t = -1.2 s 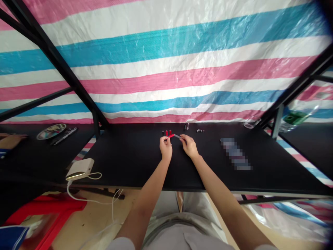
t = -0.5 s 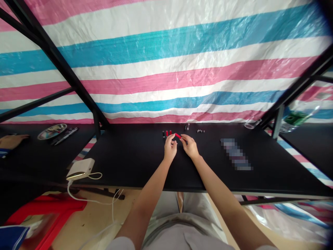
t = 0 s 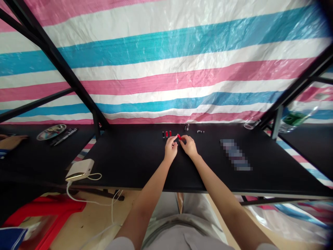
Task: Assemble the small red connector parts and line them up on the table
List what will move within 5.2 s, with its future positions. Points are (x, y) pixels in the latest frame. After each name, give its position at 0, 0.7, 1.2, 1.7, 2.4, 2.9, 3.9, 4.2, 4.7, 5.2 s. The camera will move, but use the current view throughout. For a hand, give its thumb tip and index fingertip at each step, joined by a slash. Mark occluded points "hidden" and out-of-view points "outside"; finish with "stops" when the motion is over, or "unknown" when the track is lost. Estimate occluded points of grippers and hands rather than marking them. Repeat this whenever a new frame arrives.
red connector sleeve: (180, 138) (174, 134) stops
black and clear connector: (187, 128) (187, 128) (187, 128) hidden hidden (184, 127) (180, 141) (179, 142) (176, 138) (176, 138)
left hand: (176, 143)/(178, 136) (165, 143)/(167, 139) (165, 143)/(167, 139) (166, 143)/(168, 140) (167, 142)/(170, 139) (169, 141)/(171, 139) (179, 145)/(181, 139) (178, 144)/(179, 142) (173, 139)/(173, 138) (174, 140)/(174, 138)
right hand: (180, 140)/(180, 139) (174, 137)/(174, 137) (173, 137)/(175, 137) (181, 133)/(182, 133) (181, 129)/(181, 125) (184, 129)/(182, 129) (181, 144)/(178, 138) (180, 144)/(176, 139) (183, 139)/(179, 136) (183, 140)/(178, 136)

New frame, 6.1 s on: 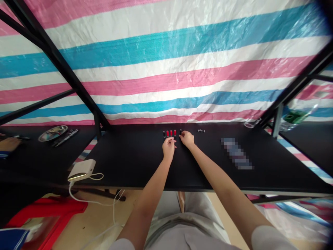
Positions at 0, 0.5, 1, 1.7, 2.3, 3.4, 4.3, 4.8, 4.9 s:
black and clear connector: (181, 133) (181, 133) (181, 133) (181, 133) (181, 133) (177, 140) stops
right hand: (180, 135)/(181, 135) (188, 140)/(186, 139) (188, 140)/(186, 140) unknown

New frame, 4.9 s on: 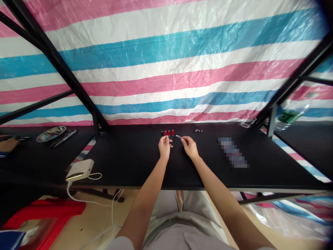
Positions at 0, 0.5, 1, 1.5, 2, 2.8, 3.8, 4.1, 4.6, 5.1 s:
red connector sleeve: (173, 132) (173, 132) (173, 132) (173, 132) (173, 132) (173, 132) (174, 132) (178, 138) (179, 140) (173, 137)
black and clear connector: (174, 138) (178, 142) (184, 127) stops
left hand: (168, 137)/(169, 137) (176, 140)/(179, 141) (178, 142)/(180, 142) (178, 143)/(181, 143) (179, 143)/(181, 144) (179, 144)/(182, 144) (175, 134)/(176, 133) (176, 139)/(176, 138) (177, 138)/(177, 140) (175, 137)/(174, 138)
right hand: (183, 140)/(181, 138) (178, 145)/(177, 144) (183, 130)/(184, 130) (181, 128)/(182, 129) (184, 130)/(183, 128) (184, 133)/(186, 128) (187, 138)/(186, 136) (185, 137)/(182, 142) (183, 138)/(185, 146) (180, 142)/(180, 141)

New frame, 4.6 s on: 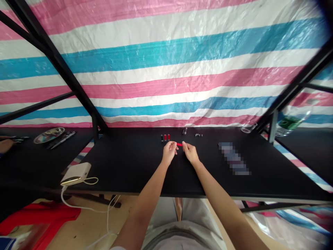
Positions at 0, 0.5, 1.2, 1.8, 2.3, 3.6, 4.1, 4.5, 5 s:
red connector sleeve: (179, 144) (173, 142) (174, 144) (179, 146) (182, 136) stops
red connector sleeve: (169, 136) (169, 136) (169, 136) (169, 136) (169, 136) (169, 136) (171, 140) (174, 143) (177, 148)
clear connector body: hidden (178, 144) (186, 141) (188, 140) (189, 134) stops
left hand: (177, 143)/(177, 145) (175, 142)/(174, 142) (177, 145)/(175, 145) (181, 149)/(181, 147) (183, 137)/(183, 136) (184, 136)/(182, 136) (174, 142)/(169, 131) (172, 138)/(173, 136) (175, 148)/(178, 146)
right hand: (183, 143)/(185, 152) (180, 147)/(180, 146) (183, 145)/(184, 146) (186, 143)/(186, 144) (188, 138)/(188, 137) (186, 136)/(188, 136) (184, 142)/(183, 143) (184, 144)/(184, 144) (182, 146)/(181, 148)

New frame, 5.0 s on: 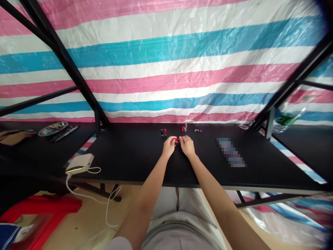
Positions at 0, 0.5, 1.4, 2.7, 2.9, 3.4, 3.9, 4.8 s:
red connector sleeve: (176, 140) (174, 139) (172, 139) (181, 134) (182, 132) stops
red connector sleeve: (165, 131) (165, 131) (165, 131) (165, 131) (165, 131) (165, 131) (165, 131) (172, 133)
clear connector body: hidden (179, 140) (179, 140) (187, 134) (187, 132) stops
left hand: (174, 140)/(177, 138) (172, 138)/(174, 138) (175, 140)/(175, 140) (181, 137)/(180, 136) (182, 134)/(181, 134) (182, 132)/(181, 131) (177, 141)/(177, 139) (168, 136)/(165, 127)
right hand: (181, 138)/(179, 140) (180, 139)/(179, 143) (182, 141)/(182, 140) (186, 135)/(187, 135) (186, 134)/(187, 134) (186, 133)/(187, 132) (186, 135)/(188, 136) (181, 137)/(181, 140)

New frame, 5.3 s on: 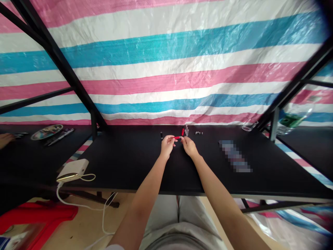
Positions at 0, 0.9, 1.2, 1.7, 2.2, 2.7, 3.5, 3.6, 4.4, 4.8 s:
red connector sleeve: (177, 138) (177, 139) (175, 138) (173, 140) (177, 141) (183, 133) stops
black and clear connector: (161, 135) (161, 135) (161, 135) (161, 135) (161, 135) (161, 135) (161, 135) (161, 135) (166, 138) (172, 139)
clear connector body: (181, 138) (181, 139) (180, 138) (179, 140) (189, 136) stops
left hand: (174, 138)/(174, 137) (175, 138)/(175, 138) (173, 137)/(173, 138) (177, 140)/(174, 139) (179, 142)/(178, 141) (183, 136)/(182, 136) (180, 144)/(179, 142) (176, 144)/(178, 144) (168, 137)/(165, 137) (173, 138)/(171, 138)
right hand: (182, 138)/(181, 142) (182, 139)/(181, 141) (180, 140)/(179, 138) (180, 142)/(179, 141) (188, 138)/(189, 139) (188, 136)/(189, 137) (188, 137)/(189, 138) (188, 138)/(189, 139) (178, 140)/(178, 141) (177, 141)/(176, 142)

